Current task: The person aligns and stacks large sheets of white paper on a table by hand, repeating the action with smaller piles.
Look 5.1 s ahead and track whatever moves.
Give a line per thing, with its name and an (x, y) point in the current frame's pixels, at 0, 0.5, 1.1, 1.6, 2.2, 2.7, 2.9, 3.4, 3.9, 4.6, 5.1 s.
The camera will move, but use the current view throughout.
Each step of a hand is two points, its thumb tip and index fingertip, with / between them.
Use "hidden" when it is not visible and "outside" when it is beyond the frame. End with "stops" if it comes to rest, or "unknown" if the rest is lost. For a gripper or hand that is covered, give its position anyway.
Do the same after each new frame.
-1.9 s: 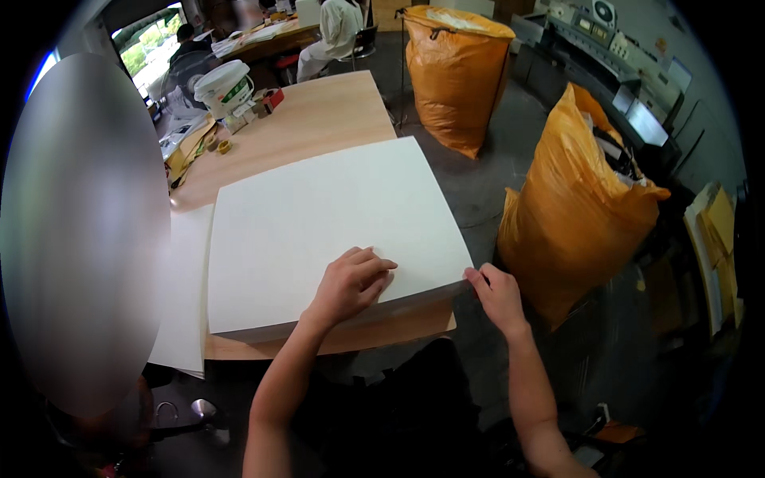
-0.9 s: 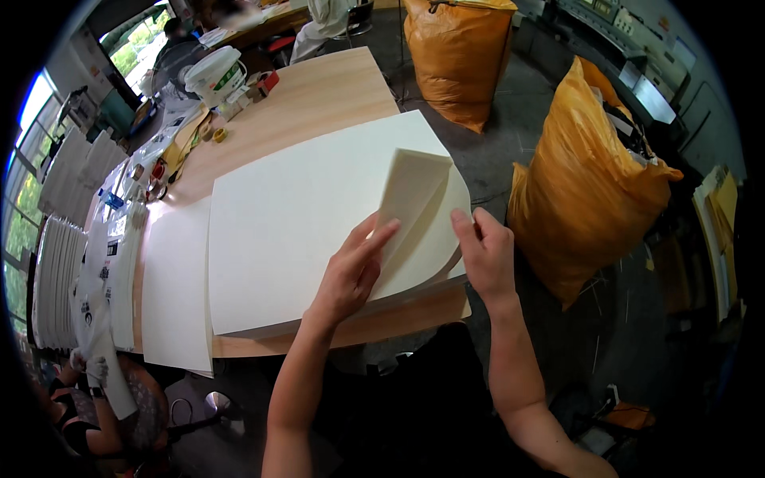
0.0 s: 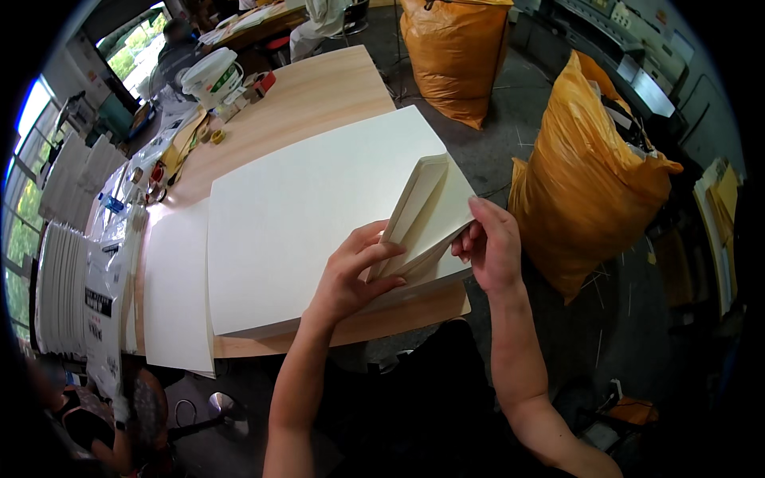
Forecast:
batch of large white paper sheets: (332, 220) (334, 219) (350, 216) (345, 213) (327, 209) (329, 207) stops
left hand: (403, 282)/(408, 248) (399, 279)/(409, 251) (400, 283)/(424, 254) (402, 264)/(406, 231) (412, 272)/(410, 245) (411, 282)/(417, 241) (406, 274)/(414, 238) (398, 260)/(413, 234) (403, 275)/(411, 246) (399, 277)/(411, 247) (405, 280)/(415, 251)
right hand: (475, 200)/(477, 231) (475, 198)/(476, 230) (415, 296)/(407, 273) (474, 256)/(481, 260) (462, 207)/(469, 236) (469, 201)/(470, 230) (482, 198)/(473, 232) (476, 207)/(472, 239) (473, 203)/(475, 235) (478, 204)/(479, 238) (478, 208)/(481, 238)

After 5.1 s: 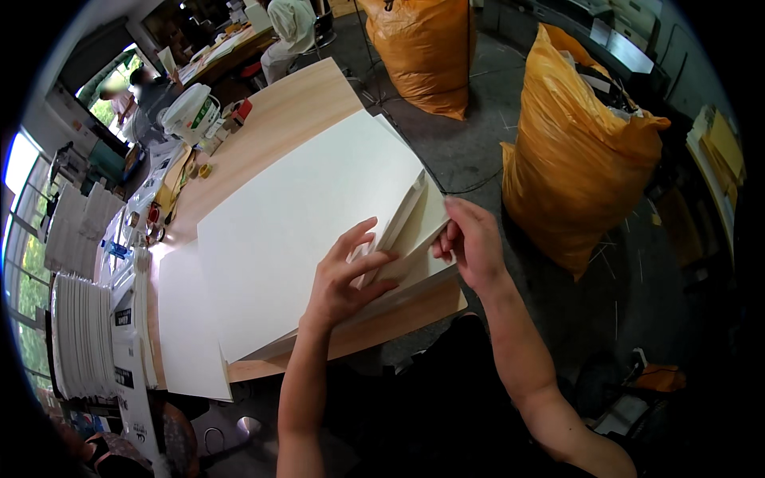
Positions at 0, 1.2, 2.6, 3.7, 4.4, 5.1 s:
batch of large white paper sheets: (311, 226) (311, 225) (320, 223) (320, 222) (319, 224) (296, 235)
left hand: (393, 285)/(396, 256) (384, 259)/(405, 249) (395, 283)/(403, 257) (392, 277)/(402, 254) (395, 283)/(402, 255) (250, 341)/(234, 335)
right hand: (451, 203)/(459, 233) (433, 223)/(452, 242) (443, 210)/(450, 236) (449, 213)/(455, 242) (455, 253)/(460, 259) (399, 307)/(411, 286)

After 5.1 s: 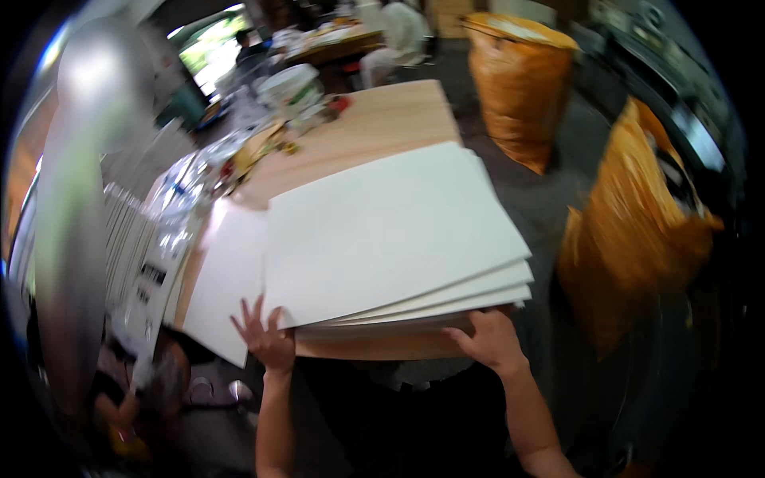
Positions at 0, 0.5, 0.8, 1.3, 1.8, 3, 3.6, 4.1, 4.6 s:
batch of large white paper sheets: (388, 237) (365, 268) (369, 263) (222, 255) (238, 272) (249, 274) stops
batch of large white paper sheets: hidden hidden hidden (373, 238) (373, 238) (401, 245) stops
left hand: (299, 315)/(285, 304) (333, 382)/(313, 352) (342, 337)/(347, 315) (231, 338)/(231, 325) (232, 342)/(237, 335) (451, 303)/(455, 279) (445, 295)/(453, 269) (449, 307)/(458, 277) (452, 315)/(462, 284)
right hand: (449, 331)/(465, 315) (491, 318)/(503, 294) (510, 299)/(518, 281) (286, 226)/(285, 220) (267, 263)/(279, 261) (500, 264)/(510, 289) (516, 253)/(519, 283) (520, 251)/(517, 279) (518, 248)/(515, 277)

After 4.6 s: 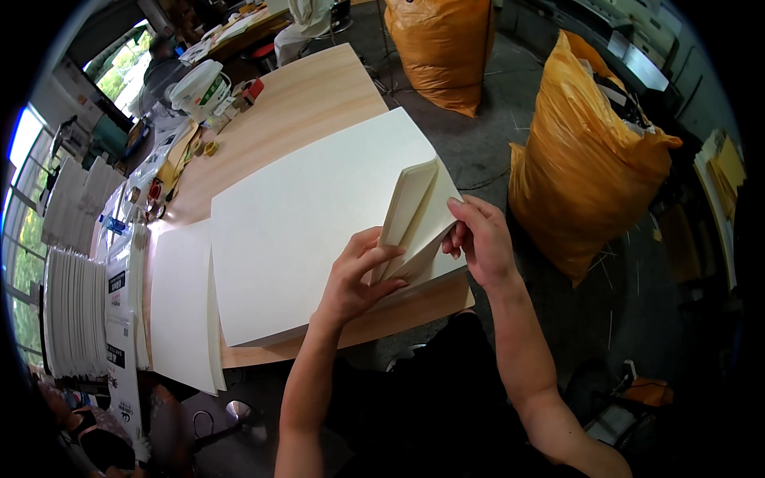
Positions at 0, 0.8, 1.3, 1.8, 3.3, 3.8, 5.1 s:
left hand: (403, 285)/(403, 249) (401, 284)/(398, 248) (402, 279)/(414, 242) (397, 264)/(410, 237) (405, 282)/(408, 248) (407, 279)/(413, 252) (406, 283)/(422, 245)
right hand: (455, 196)/(461, 229) (465, 220)/(472, 240) (419, 295)/(417, 277) (462, 240)/(485, 249) (461, 204)/(464, 237) (456, 205)/(459, 235) (425, 297)/(417, 273)

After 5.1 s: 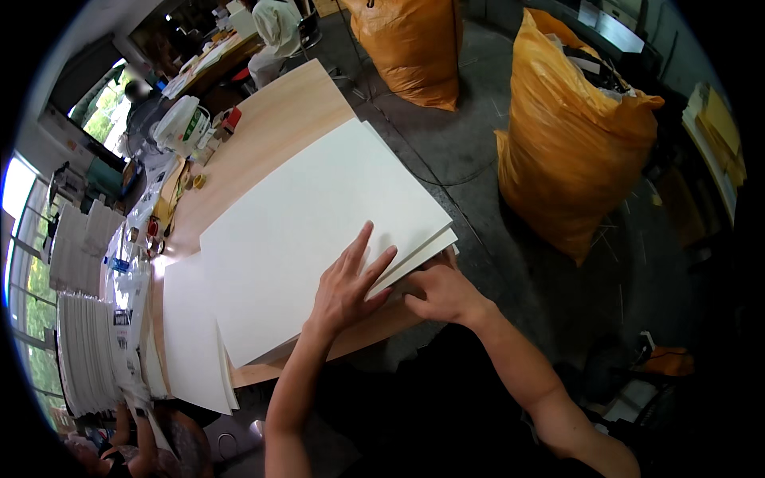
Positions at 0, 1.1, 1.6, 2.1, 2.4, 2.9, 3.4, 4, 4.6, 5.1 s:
batch of large white paper sheets: (317, 237) (305, 232) (306, 233) (305, 233) (307, 232) (310, 233) (308, 233) (311, 232) (288, 246) (294, 277)
left hand: (389, 288)/(395, 250) (399, 292)/(390, 253) (379, 274)/(392, 251) (393, 282)/(396, 258) (388, 284)/(395, 255) (389, 281)/(396, 257) (378, 266)/(393, 254) (391, 285)/(401, 259) (250, 351)/(241, 343) (311, 391)/(297, 364)
right hand: (409, 299)/(399, 278) (427, 212)/(431, 238) (435, 217)/(441, 244) (433, 216)/(440, 240) (436, 218)/(443, 244) (427, 216)/(437, 243) (426, 219)/(438, 245) (419, 287)/(416, 268) (407, 304)/(411, 277) (437, 282)/(443, 238)

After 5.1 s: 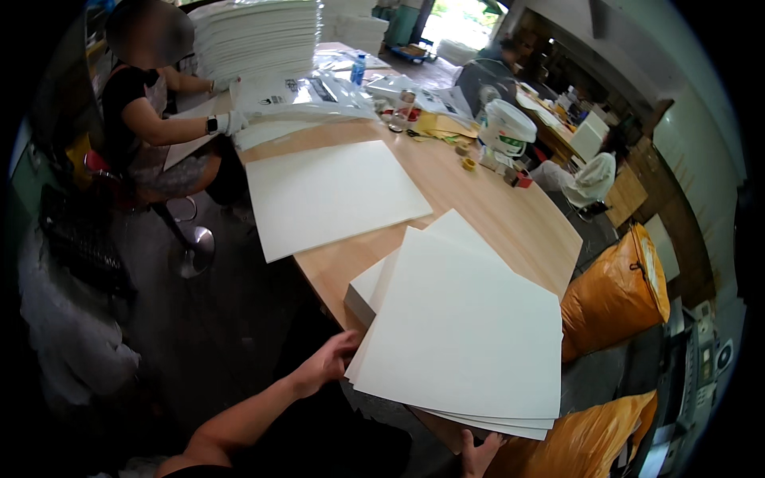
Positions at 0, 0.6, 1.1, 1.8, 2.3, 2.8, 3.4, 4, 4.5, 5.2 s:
batch of large white paper sheets: (464, 329) (425, 242) (356, 188) (352, 198) stops
left hand: (357, 370)/(364, 338) (346, 315)/(351, 293) (270, 227)/(276, 223) (230, 242)/(231, 237) (275, 395)/(260, 391) (313, 348)/(299, 354) (481, 382)/(481, 380) (479, 392)/(484, 389) (473, 405)/(502, 389) (477, 396)/(508, 387)
right hand: (463, 429)/(495, 419) (504, 334)/(503, 320) (369, 219)/(372, 222) (399, 455)/(398, 448) outside outside (418, 469)/(409, 473) (523, 411)/(512, 428) (547, 418)/(528, 430) (543, 413)/(522, 424)

